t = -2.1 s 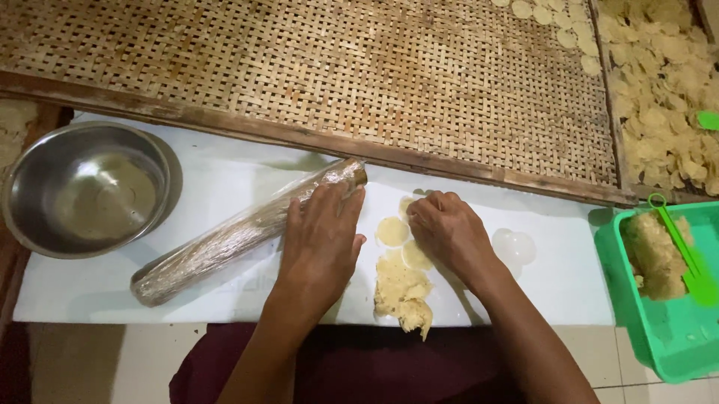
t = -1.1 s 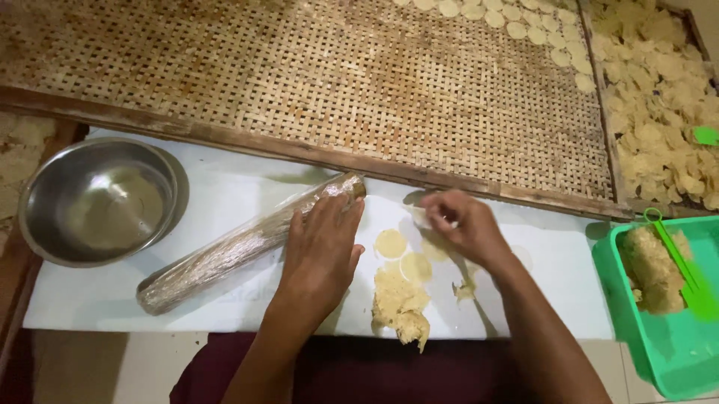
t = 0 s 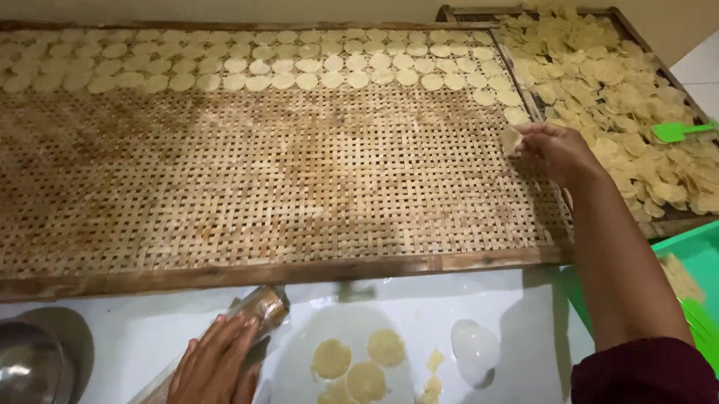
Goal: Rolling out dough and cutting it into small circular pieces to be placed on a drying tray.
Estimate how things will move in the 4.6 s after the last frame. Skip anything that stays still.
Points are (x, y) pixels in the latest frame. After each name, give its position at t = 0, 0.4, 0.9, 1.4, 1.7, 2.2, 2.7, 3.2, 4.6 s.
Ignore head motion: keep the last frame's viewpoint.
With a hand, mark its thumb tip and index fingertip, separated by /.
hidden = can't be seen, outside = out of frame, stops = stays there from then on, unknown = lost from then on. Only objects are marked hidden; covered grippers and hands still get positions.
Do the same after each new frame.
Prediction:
thin dough disc: (511, 140) (524, 135) (526, 135) (518, 140) stops
thin dough disc: (331, 359) (331, 359) (331, 359) (331, 359) (331, 359) (331, 359) (316, 357) (339, 342) (511, 168)
thin wooden pick: hidden hidden hidden hidden (475, 187) (391, 272) (295, 368) hidden (545, 154)
left hand: (256, 372)/(255, 329) (260, 369)/(257, 329) (262, 370)/(259, 333) (255, 374)/(259, 332) (222, 365)/(233, 315) (200, 394)/(207, 343) (195, 402)/(209, 350) outside/(195, 368) (223, 397)/(236, 344)
right hand: (529, 136)/(519, 135) (542, 136)/(534, 129) (546, 139)/(535, 131) (548, 140)/(537, 129) (459, 187)/(450, 177) (314, 389)/(313, 379) (309, 381)/(299, 367) (335, 348)/(328, 338) (529, 161)/(531, 155)

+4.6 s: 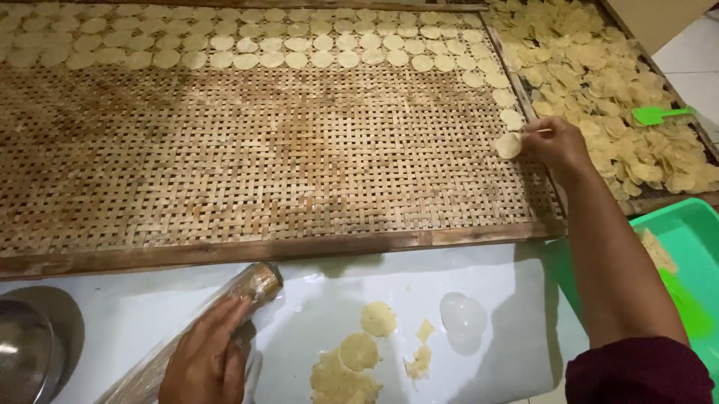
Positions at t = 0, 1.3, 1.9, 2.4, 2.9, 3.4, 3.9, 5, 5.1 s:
thin dough disc: (508, 146) (526, 132) (521, 144) (518, 138) (522, 145) (515, 152) stops
thin dough disc: (379, 319) (379, 319) (379, 319) (379, 319) (379, 319) (379, 319) (377, 318) (421, 289) (448, 263)
left hand: (234, 359)/(245, 310) (230, 365)/(244, 310) (239, 369)/(256, 317) (240, 368)/(257, 317) (240, 368)/(258, 318) (243, 356)/(258, 309) (228, 372)/(245, 321) (235, 386)/(250, 330) (235, 384)/(251, 331)
right hand: (525, 139)/(527, 133) (539, 139)/(533, 119) (542, 144)/(541, 117) (537, 136)/(542, 116) (554, 151)/(543, 131) (548, 146)/(540, 130) (375, 329)/(378, 325) (436, 286)/(433, 274) (466, 260)/(460, 247)

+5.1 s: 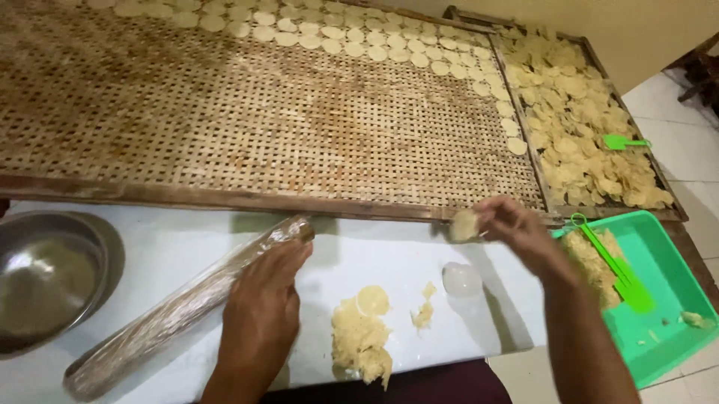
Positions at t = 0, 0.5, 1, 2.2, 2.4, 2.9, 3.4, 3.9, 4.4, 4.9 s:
thin dough disc: (464, 226) (518, 155) (536, 163) stops
thin dough disc: (373, 301) (373, 301) (373, 301) (373, 301) (373, 301) (380, 304) (384, 309) (398, 293) (522, 192) (538, 175)
left hand: (286, 293)/(306, 248) (293, 290)/(310, 247) (293, 287)/(311, 249) (298, 279)/(320, 240) (299, 284)/(318, 242) (298, 294)/(318, 247) (302, 284)/(327, 242) (301, 283)/(328, 242) (301, 287)/(323, 243) (307, 280)/(323, 242)
right hand: (481, 223)/(474, 214) (539, 155)/(537, 148) (559, 170)/(551, 158) (442, 256)/(443, 248) (389, 289)/(381, 281) (383, 301)/(378, 295) (382, 294)/(393, 291) (407, 294)/(406, 276) (535, 193)/(537, 188) (556, 183)/(559, 174)

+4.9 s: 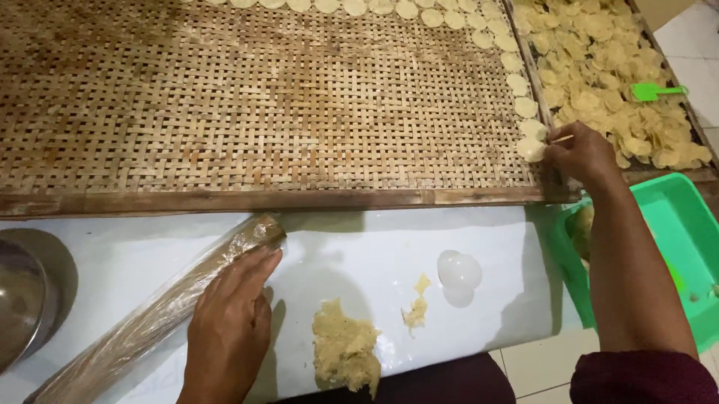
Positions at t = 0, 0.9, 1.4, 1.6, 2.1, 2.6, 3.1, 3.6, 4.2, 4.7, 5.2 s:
ragged piece of yellow dough: (346, 348) (346, 348) (346, 348) (346, 348) (346, 348) (346, 348) (346, 348) (346, 348) (334, 341) (338, 333) (334, 331)
small dough scraps: (416, 310) (416, 310) (416, 310) (416, 310) (416, 310) (392, 330) (328, 345) hidden hidden hidden hidden
thin wooden pick: (562, 139) hidden hidden hidden (491, 259) hidden hidden hidden hidden hidden hidden
small translucent plastic cup: (460, 270) (460, 270) (460, 270) (460, 270) (460, 270) (460, 270) (460, 270) (460, 270) (460, 270) (460, 270) (478, 270)
left hand: (258, 302)/(274, 257) (259, 303)/(276, 257) (256, 305)/(276, 259) (256, 303)/(274, 258) (248, 304)/(272, 258) (250, 299)/(280, 265) (235, 344)/(264, 299) (286, 398)/(299, 373) (310, 386)/(307, 374) (311, 354)/(325, 337) (189, 360)/(201, 304)
right hand: (551, 156)/(555, 145) (557, 152)/(555, 144) (551, 158)/(554, 152) (554, 153)/(556, 144) (468, 261)/(459, 248) (398, 342)/(388, 319) (337, 341)/(323, 328) (362, 343)/(351, 335) (347, 386)/(343, 359) (348, 331)/(341, 328) (463, 285)/(462, 261)

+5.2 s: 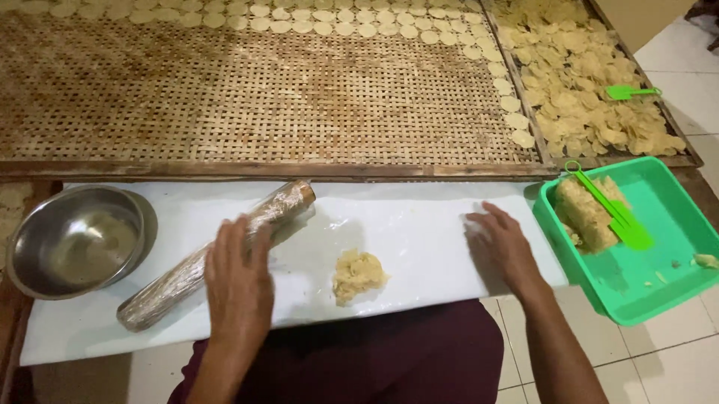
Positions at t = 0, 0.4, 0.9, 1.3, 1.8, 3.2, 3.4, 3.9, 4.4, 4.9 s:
plastic-wrapped rolling pin: (217, 255) (228, 251) (285, 260) (336, 277) (340, 255) (343, 250) (340, 229) (343, 224) (342, 243) (342, 243)
small translucent plastic cup: (483, 229) (495, 226) (510, 222) stops
left hand: (252, 269)/(263, 225) (254, 263)/(240, 219) (308, 266)/(315, 229) (352, 289)/(335, 246) (355, 272)/(345, 222) (331, 234)/(331, 195) (324, 189)/(330, 152) (331, 189)/(326, 146) (332, 228)/(328, 189) (319, 257)/(329, 217)
right hand: (469, 237)/(468, 219) (480, 233)/(480, 206) (351, 259)/(326, 219) (386, 292)/(380, 254) (369, 252)/(358, 214) (372, 224)/(372, 195) (368, 189)/(370, 162) (368, 182)/(369, 154) (371, 220)/(369, 188) (388, 265)/(381, 225)

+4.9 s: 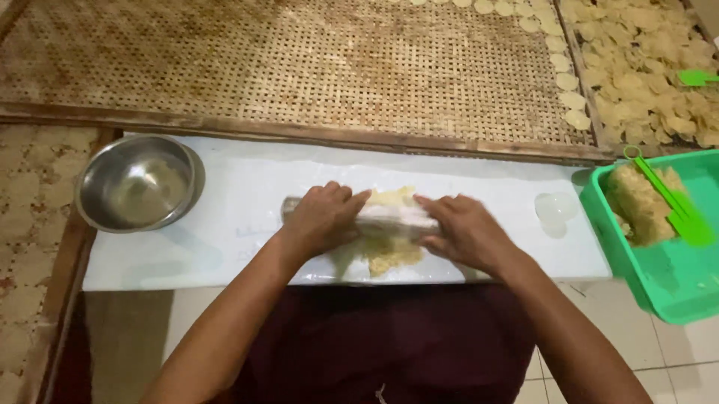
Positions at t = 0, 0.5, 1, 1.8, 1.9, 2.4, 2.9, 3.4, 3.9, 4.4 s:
plastic-wrapped rolling pin: (380, 218) (385, 254) (388, 231) (387, 208) (388, 210) (386, 226) (384, 220) (382, 181) (380, 203) (374, 240)
left hand: (355, 230)/(368, 192) (378, 272)/(368, 220) (384, 224)/(376, 180) (373, 167)/(367, 128) (376, 178)/(368, 133) (368, 213)/(363, 179) (366, 208)/(362, 167) (346, 116)/(356, 81) (371, 189)/(360, 145) (344, 255)/(341, 217)
right hand: (425, 242)/(420, 203) (424, 272)/(431, 236) (426, 229)/(420, 196) (423, 178)/(418, 152) (425, 185)/(419, 158) (421, 216)/(417, 185) (415, 210)/(415, 176) (412, 134)/(411, 110) (407, 201)/(409, 165) (430, 265)/(417, 222)

